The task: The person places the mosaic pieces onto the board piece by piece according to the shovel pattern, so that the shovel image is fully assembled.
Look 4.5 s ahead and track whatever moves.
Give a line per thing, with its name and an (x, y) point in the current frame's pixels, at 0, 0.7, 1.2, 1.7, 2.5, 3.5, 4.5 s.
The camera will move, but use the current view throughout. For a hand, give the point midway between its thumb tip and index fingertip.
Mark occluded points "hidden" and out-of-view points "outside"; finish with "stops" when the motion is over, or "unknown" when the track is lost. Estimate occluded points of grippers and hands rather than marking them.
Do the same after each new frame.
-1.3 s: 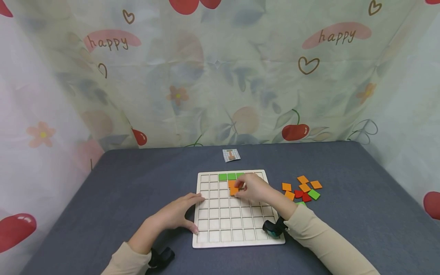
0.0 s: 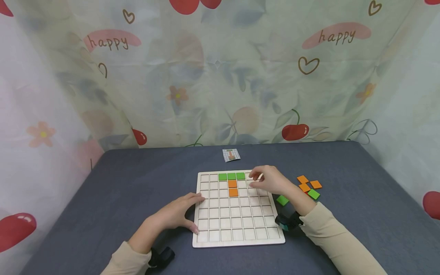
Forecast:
orange square mosaic tile: (286, 186) (286, 186) (286, 186) (286, 185) (278, 181) (264, 188) (247, 195)
right hand: (249, 180) (281, 182) (281, 185) (280, 185) (272, 180) (258, 188) (243, 194)

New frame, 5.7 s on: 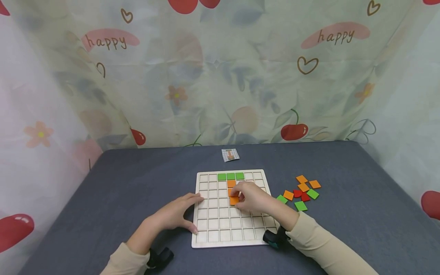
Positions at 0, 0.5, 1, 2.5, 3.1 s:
right hand: (233, 199) (232, 200) (235, 197) (285, 195) (285, 192)

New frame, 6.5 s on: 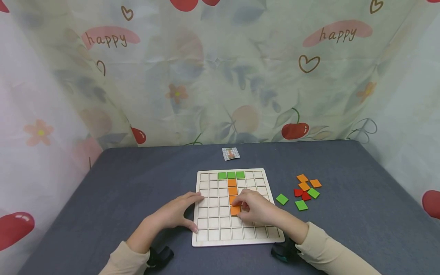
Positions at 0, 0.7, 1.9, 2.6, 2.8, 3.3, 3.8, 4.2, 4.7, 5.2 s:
orange square mosaic tile: (305, 186) (305, 186) (305, 186) (303, 184) (303, 184) (303, 183) (291, 184) (279, 187) (272, 191) (264, 196)
right hand: (235, 208) (234, 208) (296, 176) (299, 183) (298, 183) (298, 182) (285, 180) (274, 185) (267, 190) (259, 197)

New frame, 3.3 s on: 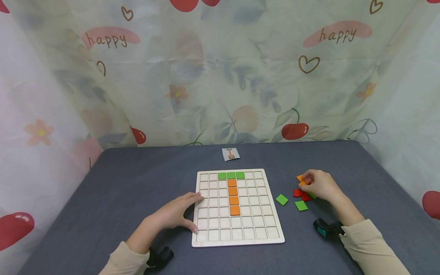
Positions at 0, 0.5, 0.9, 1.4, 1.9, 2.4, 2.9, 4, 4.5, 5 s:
orange square mosaic tile: (303, 183) (291, 184) (279, 187) (272, 192) (264, 197) (256, 201) (251, 203) (246, 209) stops
right hand: (298, 182) (285, 181) (274, 186) (267, 190) (259, 197) (252, 202) (248, 202) (245, 207) (244, 206) (264, 188)

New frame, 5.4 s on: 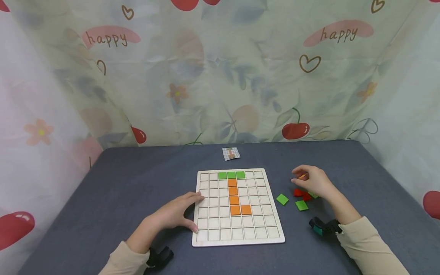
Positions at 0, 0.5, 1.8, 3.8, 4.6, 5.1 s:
orange square mosaic tile: (302, 177) (302, 177) (302, 178) (265, 189) (243, 199) (233, 205)
right hand: (289, 176) (297, 175) (298, 177) (261, 188) (241, 198) (231, 203)

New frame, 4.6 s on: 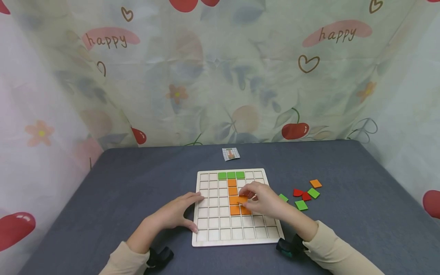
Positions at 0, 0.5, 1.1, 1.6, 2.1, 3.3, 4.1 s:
orange square mosaic tile: (243, 199) (233, 205) (226, 209) stops
right hand: (241, 199) (231, 203) (225, 206) (224, 207) (224, 205) (301, 176) (308, 180)

